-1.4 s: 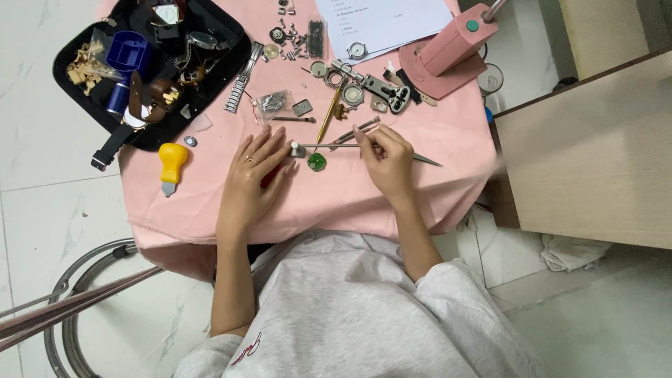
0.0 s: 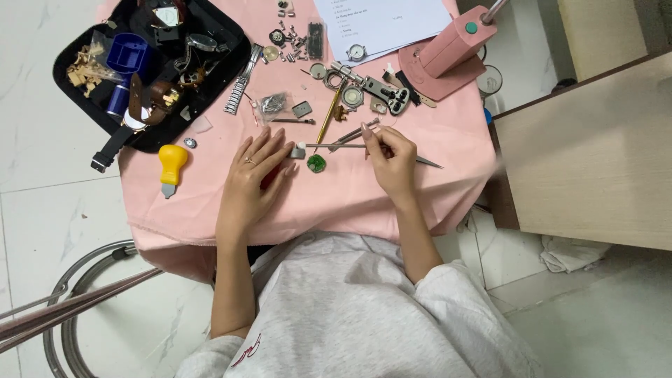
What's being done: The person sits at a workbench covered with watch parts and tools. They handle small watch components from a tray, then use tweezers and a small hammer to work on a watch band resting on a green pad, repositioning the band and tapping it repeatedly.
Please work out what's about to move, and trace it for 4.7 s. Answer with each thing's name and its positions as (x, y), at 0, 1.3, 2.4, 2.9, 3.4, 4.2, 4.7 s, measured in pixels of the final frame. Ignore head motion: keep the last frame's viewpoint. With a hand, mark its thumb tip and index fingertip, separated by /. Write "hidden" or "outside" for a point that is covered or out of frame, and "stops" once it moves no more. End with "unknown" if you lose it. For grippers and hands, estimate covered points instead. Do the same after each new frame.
right hand: (364, 129)/(367, 155) (356, 133)/(365, 157) (354, 134)/(360, 152) (343, 144)/(355, 154) (346, 145)/(353, 153) (350, 141)/(358, 154) (344, 143)/(354, 152)

